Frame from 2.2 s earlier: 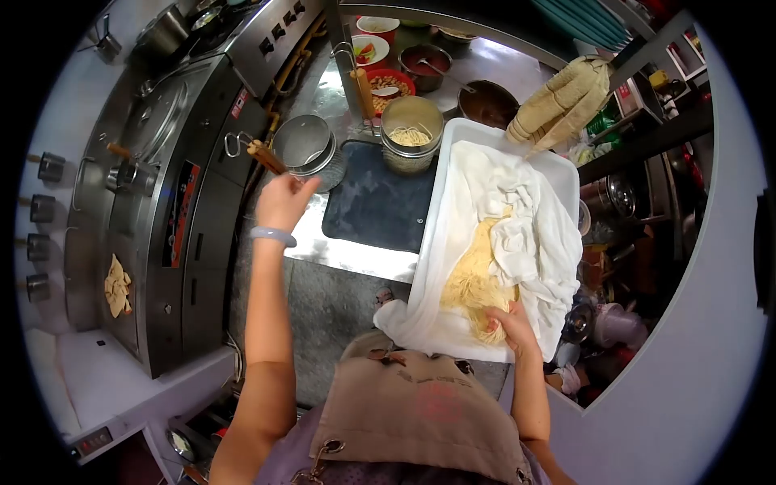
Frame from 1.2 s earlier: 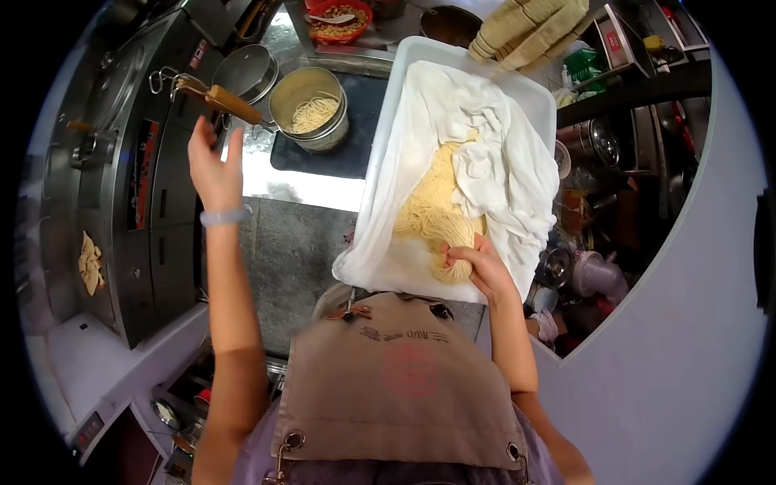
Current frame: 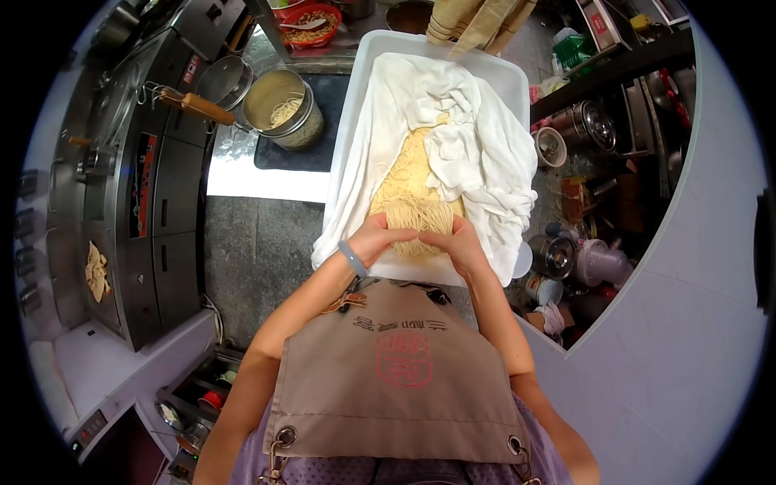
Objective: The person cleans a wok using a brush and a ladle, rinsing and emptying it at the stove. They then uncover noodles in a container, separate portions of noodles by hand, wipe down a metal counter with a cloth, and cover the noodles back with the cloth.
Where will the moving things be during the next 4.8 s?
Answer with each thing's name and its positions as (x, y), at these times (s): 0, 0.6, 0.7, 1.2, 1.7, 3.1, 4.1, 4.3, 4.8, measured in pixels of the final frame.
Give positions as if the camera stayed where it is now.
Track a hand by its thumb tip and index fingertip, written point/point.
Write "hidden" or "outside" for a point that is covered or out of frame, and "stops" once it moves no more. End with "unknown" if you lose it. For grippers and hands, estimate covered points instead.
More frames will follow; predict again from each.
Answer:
bundle of raw yellow noodles: (418, 223) (415, 224) (416, 225) (410, 223) (408, 222) (406, 214) (221, 74) (169, 29) (265, 78)
left hand: (414, 230)/(419, 213) (412, 232)/(415, 215) (410, 233)/(412, 215) (407, 230)/(409, 217) (400, 230)/(402, 217) (383, 215)/(387, 207) (177, 48)/(194, 2) unknown
right hand: (424, 232)/(422, 215) (422, 231)/(420, 217) (424, 232)/(421, 219) (423, 229)/(418, 215) (420, 228)/(417, 220) (450, 226)/(446, 212) (418, 239)/(416, 217) (416, 235)/(417, 219) (347, 148)/(350, 134)

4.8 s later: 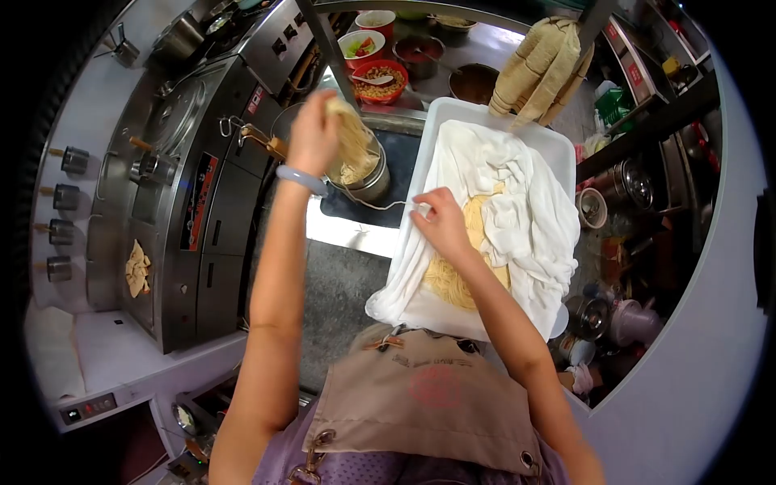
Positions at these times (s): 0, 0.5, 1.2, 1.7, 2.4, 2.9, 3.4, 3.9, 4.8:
metal noodle strainer with wooden handle: (360, 166) (360, 166) (335, 181) (271, 249) (113, 254) (118, 217) (119, 213) (95, 231) (136, 258)
bundle of raw yellow noodles: (349, 138) (335, 163) (334, 181) (263, 239) (114, 256) (117, 223) (116, 219) (98, 232) (140, 260)
flat rectangular steel lid: (142, 263) (142, 263) (142, 263) (142, 263) (142, 263) (146, 274) (150, 271) (151, 277) (151, 280)
left hand: (331, 109)/(330, 88) (303, 252)/(309, 249) (324, 379)/(326, 377) (325, 386)/(328, 386) (160, 314)/(161, 311) (136, 265)/(130, 278) (138, 266)/(138, 271) (139, 269)/(140, 275) (144, 270)/(143, 276)
right hand: (417, 213)/(420, 200) (376, 171)/(377, 167) (303, 165)/(310, 140) (217, 198)/(229, 199) (98, 229)/(99, 227) (110, 200)/(110, 198) (109, 196)/(109, 194) (88, 216)/(88, 215) (120, 240)/(121, 241)

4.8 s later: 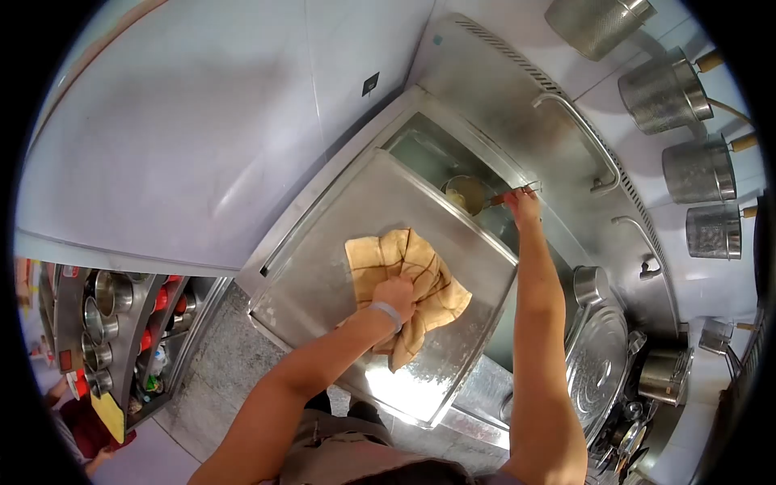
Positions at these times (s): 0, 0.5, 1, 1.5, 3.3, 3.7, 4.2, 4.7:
metal noodle strainer with wooden handle: (464, 195) (503, 206) stops
yellow checked towel: (406, 287) (417, 263) (420, 258) (420, 244) stops
flat rectangular steel lid: (388, 289) (398, 263) (399, 258) (417, 232) stops
left hand: (412, 300)/(403, 284) (418, 269)/(415, 263) (430, 274)/(414, 249) (269, 391)/(263, 391) (263, 444)/(265, 443) (247, 441)/(247, 439) unknown
right hand: (517, 184)/(516, 181) (506, 338)/(500, 331) (444, 417)/(441, 411) (359, 374)/(357, 368) (328, 378)/(331, 379) (364, 386)/(367, 386) (263, 342)/(267, 337) (182, 308)/(187, 307)

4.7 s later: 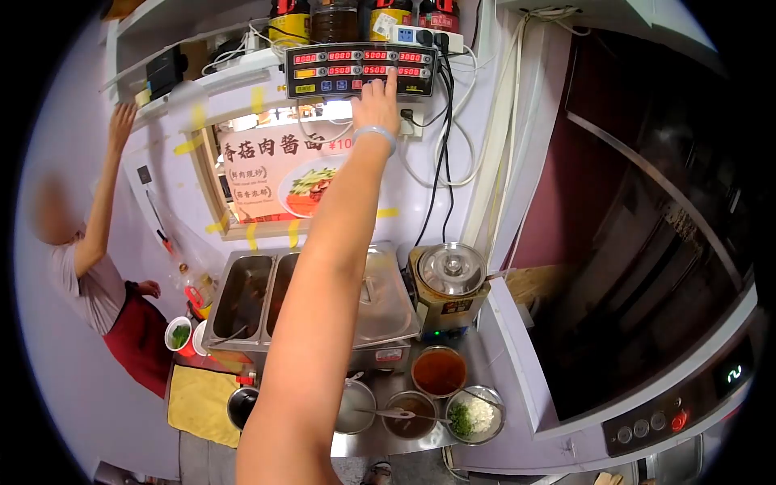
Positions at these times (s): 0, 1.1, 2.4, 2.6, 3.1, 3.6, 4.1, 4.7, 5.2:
left hand: (387, 104)/(391, 68) outside outside outside unknown
right hand: (463, 471)/(460, 470) outside unknown

